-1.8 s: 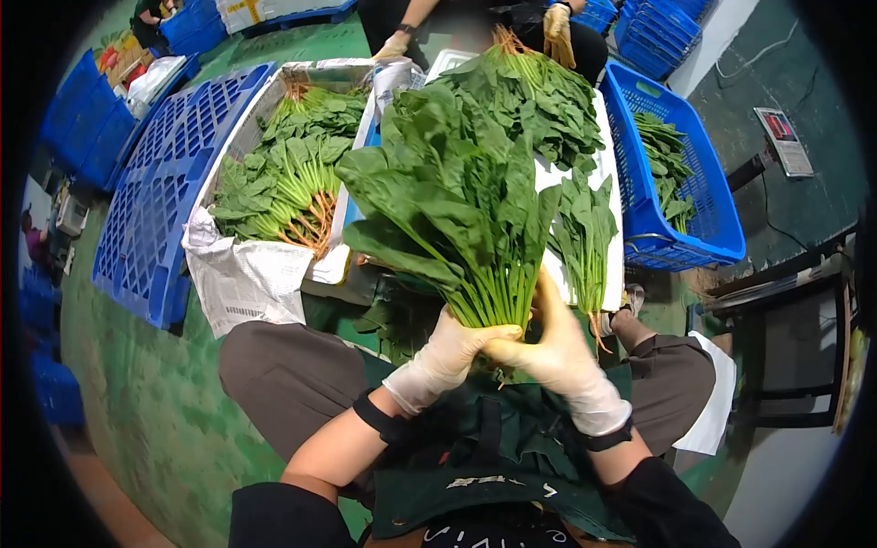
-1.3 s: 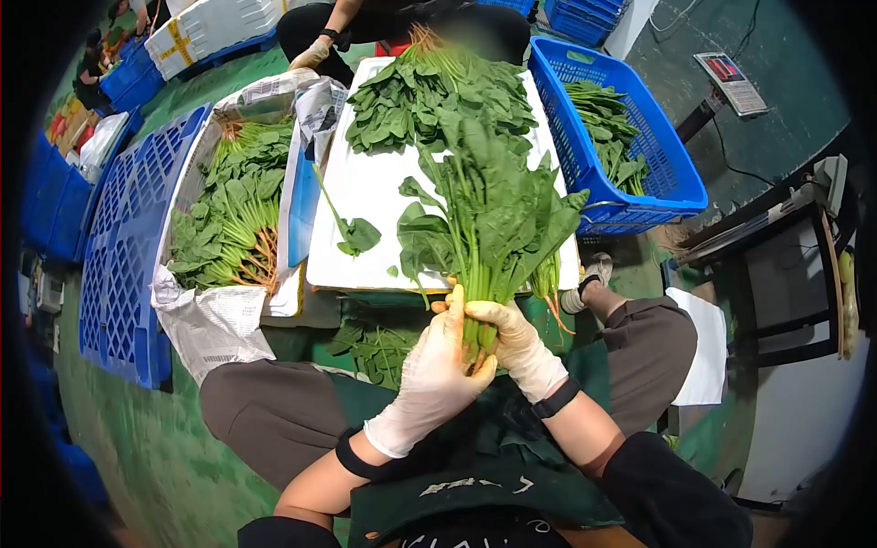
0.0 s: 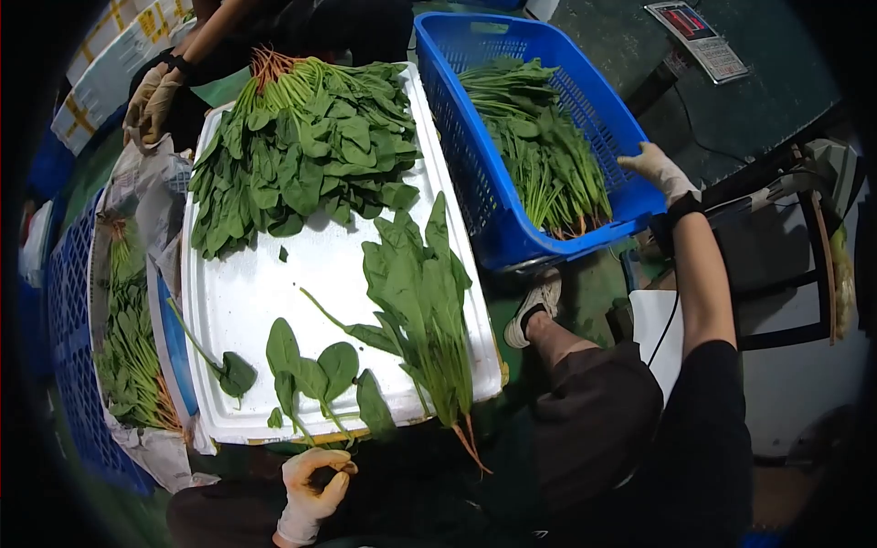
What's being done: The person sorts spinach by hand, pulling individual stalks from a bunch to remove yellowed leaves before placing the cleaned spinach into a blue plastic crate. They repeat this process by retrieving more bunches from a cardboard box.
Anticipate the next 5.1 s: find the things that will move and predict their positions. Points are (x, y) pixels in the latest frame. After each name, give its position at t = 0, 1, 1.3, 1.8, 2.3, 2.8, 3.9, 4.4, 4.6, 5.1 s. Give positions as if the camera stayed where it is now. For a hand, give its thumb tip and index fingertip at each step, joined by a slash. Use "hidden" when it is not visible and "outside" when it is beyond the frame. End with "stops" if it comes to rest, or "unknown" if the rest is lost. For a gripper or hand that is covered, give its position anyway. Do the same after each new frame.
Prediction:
small spinach bunch: (422, 308) (398, 340) (313, 399) (303, 384) (306, 390) (285, 367) (285, 396) (213, 421) (227, 413) (245, 409)
single spinach plant: hidden hidden (403, 359) (403, 359) (403, 359) (403, 359) (403, 359) (411, 359) (421, 324) (265, 425)
left hand: (345, 470)/(342, 458) (386, 502)/(394, 474) (372, 484)/(377, 458) (371, 482)/(349, 459) (337, 479)/(346, 456) (342, 479)/(354, 453) (328, 483)/(349, 458) (272, 495)/(282, 480) (306, 495)/(303, 463) (329, 497)/(338, 468)
right hand: (617, 161)/(638, 147) (427, 438)/(451, 435) (382, 476)/(383, 460) (343, 491)/(360, 472) (384, 473)/(384, 459) (356, 486)/(363, 469) (350, 502)/(361, 484) (432, 433)/(465, 411) (441, 409)/(467, 389) (346, 510)/(354, 487)

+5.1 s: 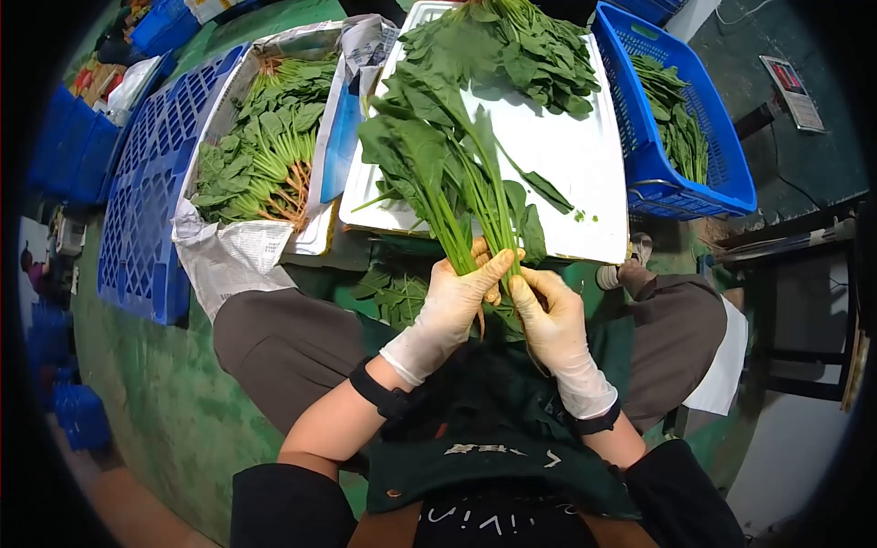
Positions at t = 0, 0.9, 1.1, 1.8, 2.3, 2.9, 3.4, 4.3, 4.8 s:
small spinach bunch: (425, 185) (419, 172) (436, 209) (442, 198) (599, 220) (718, 89) hidden hidden hidden
single spinach plant: (482, 171) (500, 147) (485, 196) hidden hidden hidden hidden hidden hidden
left hand: (507, 257)/(512, 246) (500, 249)/(514, 230) (496, 251)/(506, 240) (483, 238)/(504, 233) (550, 329)/(542, 287) (537, 313)/(540, 294) (505, 303)/(507, 279) (245, 182)/(259, 193) (244, 184)/(268, 193)
right hand: (508, 285)/(516, 273) (510, 295)/(521, 269) (508, 291)/(523, 267) (531, 288)/(530, 287) (544, 278)/(536, 260) (704, 127)/(714, 127) (667, 143)/(658, 124) (262, 135)/(293, 126) (268, 142)/(290, 161)

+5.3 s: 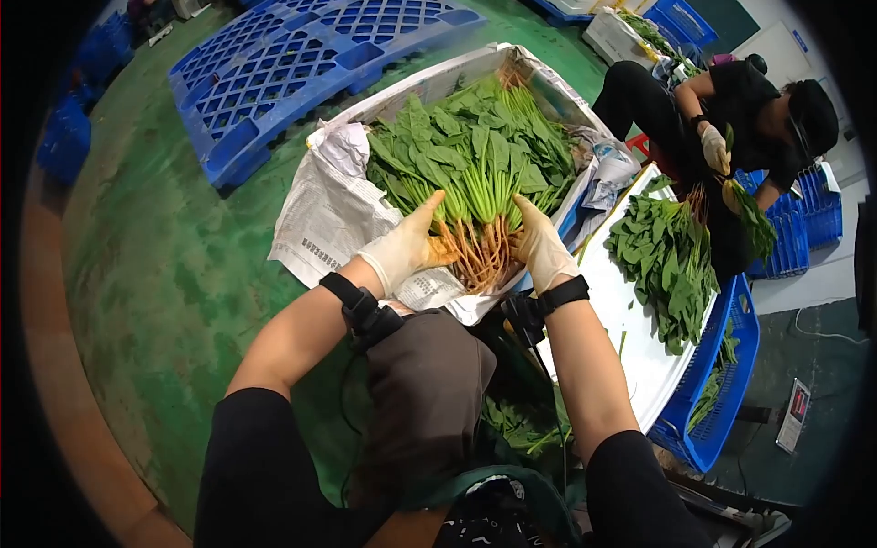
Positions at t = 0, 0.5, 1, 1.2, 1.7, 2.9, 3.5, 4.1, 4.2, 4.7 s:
large spinach bundle with roots: (473, 185) (466, 171) (465, 169) (473, 163) (499, 82) (635, 388) (630, 353) stops
left hand: (440, 194)/(453, 218) (447, 173)/(469, 208) (442, 167)/(467, 185) (458, 163)/(469, 180) (527, 74)/(543, 106) (612, 419)/(592, 415) (438, 192)/(450, 189) (382, 178)/(399, 174) (379, 177)/(395, 172) (369, 181)/(386, 179)
right hand: (518, 190)/(509, 214) (500, 176)/(474, 185) (499, 165)/(479, 177) (496, 168)/(477, 185) (578, 98)/(536, 98) (641, 436)/(649, 428) (475, 213)/(499, 208) (485, 234)/(523, 205) (485, 241)/(525, 206) (502, 216)/(517, 211)

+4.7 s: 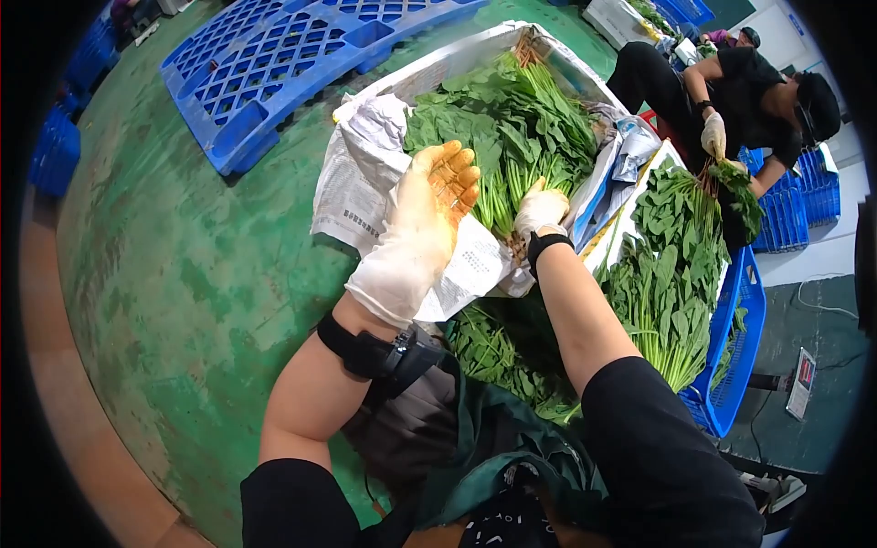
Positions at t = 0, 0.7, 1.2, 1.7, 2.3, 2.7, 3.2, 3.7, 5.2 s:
long-stemmed spinach bunch: (532, 162) (550, 157) (538, 138) (618, 118) (802, 280) (709, 350) (721, 371) (726, 382) (726, 382)
fan-shaped handful of spinach: hidden hidden hidden hidden hidden hidden hidden (665, 352) (632, 321)
left hand: (439, 149)/(454, 148) (450, 149)/(466, 149) (453, 146)/(468, 148) (528, 163)/(530, 168) (739, 270)/(746, 284) (659, 340)/(651, 353) (645, 390)/(627, 388) (642, 416)/(634, 408) (618, 358)/(624, 355)
right hand: (536, 189)/(548, 184) (539, 218)/(554, 173) (569, 174)/(569, 152) (688, 165)/(681, 127) (798, 375)/(825, 336) (667, 397)/(700, 371) (668, 394)/(684, 388) (674, 389)/(679, 390) (641, 418)/(637, 413)

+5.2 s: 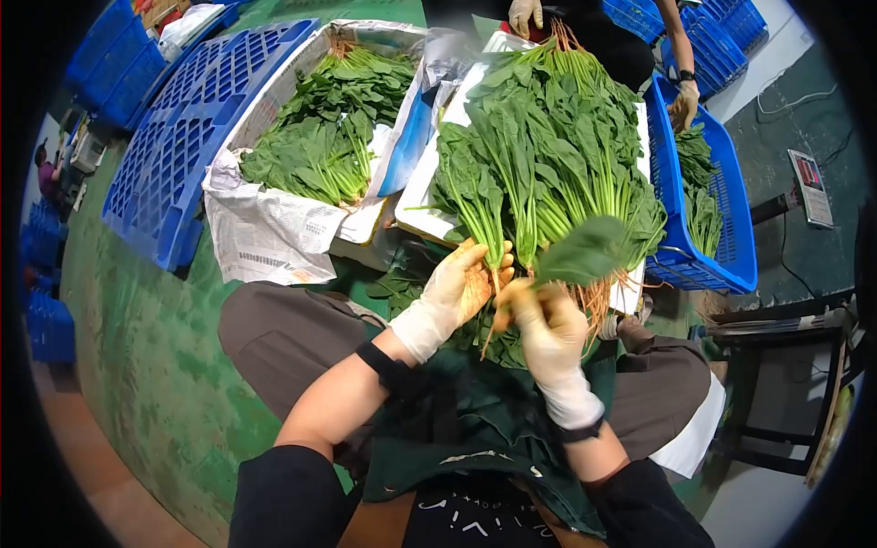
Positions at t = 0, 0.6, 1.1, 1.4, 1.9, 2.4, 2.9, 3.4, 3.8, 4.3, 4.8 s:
fan-shaped handful of spinach: (473, 199) (468, 186) (465, 195) (469, 180) (466, 194) (457, 187) (456, 188) (432, 193) (361, 159) (423, 197) (464, 184)
left hand: (482, 245)/(493, 240) (488, 237)/(503, 239) (508, 254)/(501, 231) (501, 260)/(505, 232) (488, 249)/(506, 239) (493, 251)/(502, 235) (494, 251)/(499, 232) (479, 234)/(502, 226) (435, 201)/(429, 175) (483, 236)/(487, 232) (510, 259)/(503, 254)
right hand: (515, 298)/(511, 294) (531, 241)/(549, 228) (519, 267)/(524, 253) (502, 277)/(519, 264) (556, 267)/(542, 271) (506, 265)/(511, 260) (503, 269)/(507, 262) (517, 262)/(515, 256) (557, 250)/(569, 239) (581, 226)/(583, 228) (521, 276)/(526, 269)

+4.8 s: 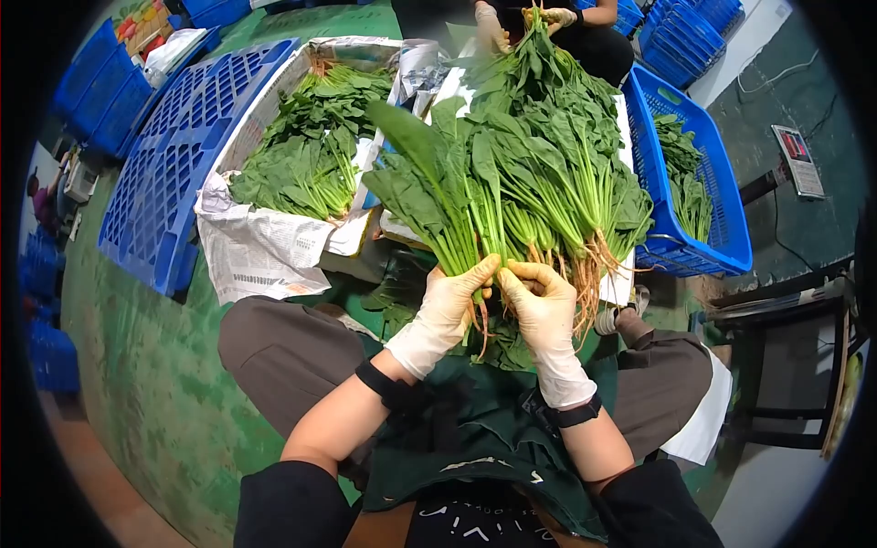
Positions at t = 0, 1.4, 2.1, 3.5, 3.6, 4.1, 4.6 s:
fan-shaped handful of spinach: (441, 189) (433, 178) (430, 178) (458, 181) (447, 185) (450, 172) (474, 171)
left hand: (492, 258)/(486, 254) (474, 254)/(478, 241) (476, 253)/(480, 241) (500, 266)/(495, 249) (500, 267)/(492, 250) (496, 261)/(495, 243) (512, 284)/(507, 263)
right hand: (504, 274)/(510, 267) (489, 281)/(497, 273) (488, 275)/(494, 275) (506, 288)/(519, 265) (505, 289)/(518, 269) (514, 377)/(524, 368) (521, 269)/(531, 263)

